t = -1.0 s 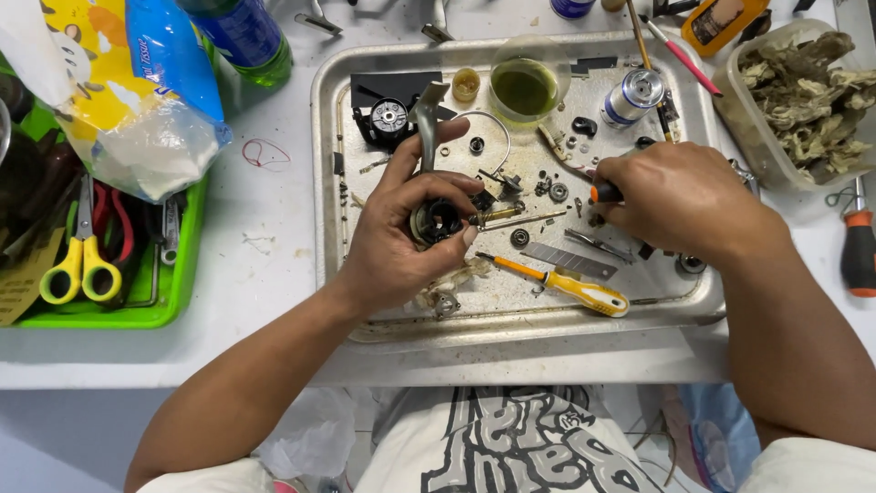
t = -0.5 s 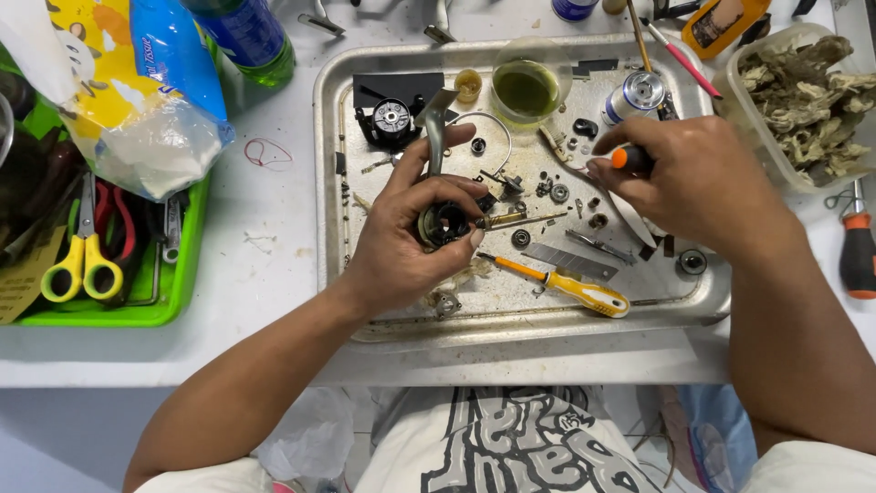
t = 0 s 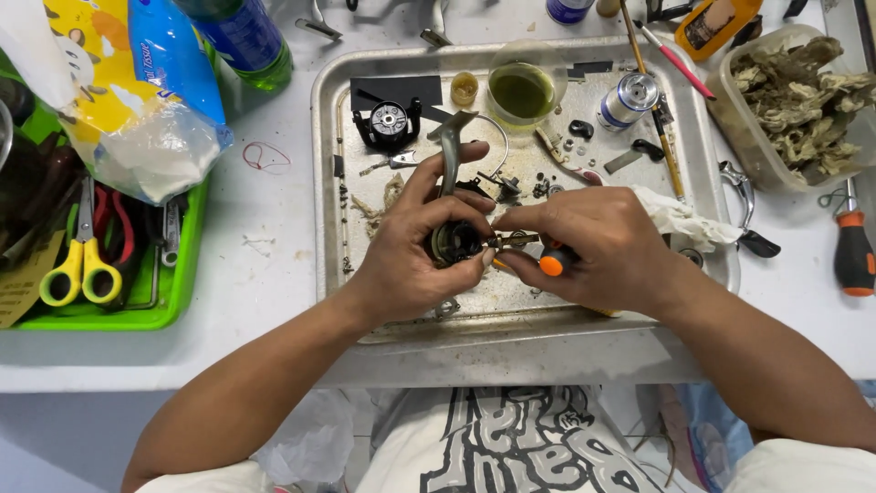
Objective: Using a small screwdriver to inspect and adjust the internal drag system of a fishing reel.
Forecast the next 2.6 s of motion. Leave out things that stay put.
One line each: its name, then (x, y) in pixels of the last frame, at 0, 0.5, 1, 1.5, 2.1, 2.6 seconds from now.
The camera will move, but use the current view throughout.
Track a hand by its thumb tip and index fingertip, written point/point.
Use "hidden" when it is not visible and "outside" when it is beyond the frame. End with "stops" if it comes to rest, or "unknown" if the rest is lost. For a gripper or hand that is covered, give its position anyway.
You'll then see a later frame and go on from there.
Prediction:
gray fishing reel body: (454, 237) (455, 238) (447, 234) (438, 219) (444, 226) (454, 230)
black screwdriver with orange cap: (557, 259) (553, 265) (583, 246) (599, 201) (605, 194) (591, 239)
small brass pinion gear: (512, 240) (512, 243) (512, 238) (500, 218) (504, 226) (512, 229)
left hand: (491, 254)/(491, 233) (487, 258)/(490, 237) (481, 254)/(485, 232) (472, 236)/(474, 219) (479, 242)/(481, 221) (488, 247)/(491, 221)
right hand: (495, 259)/(498, 225) (495, 257)/(503, 236) (532, 247)/(536, 222) (594, 229)/(605, 208) (567, 212)/(572, 190) (537, 238)/(533, 223)

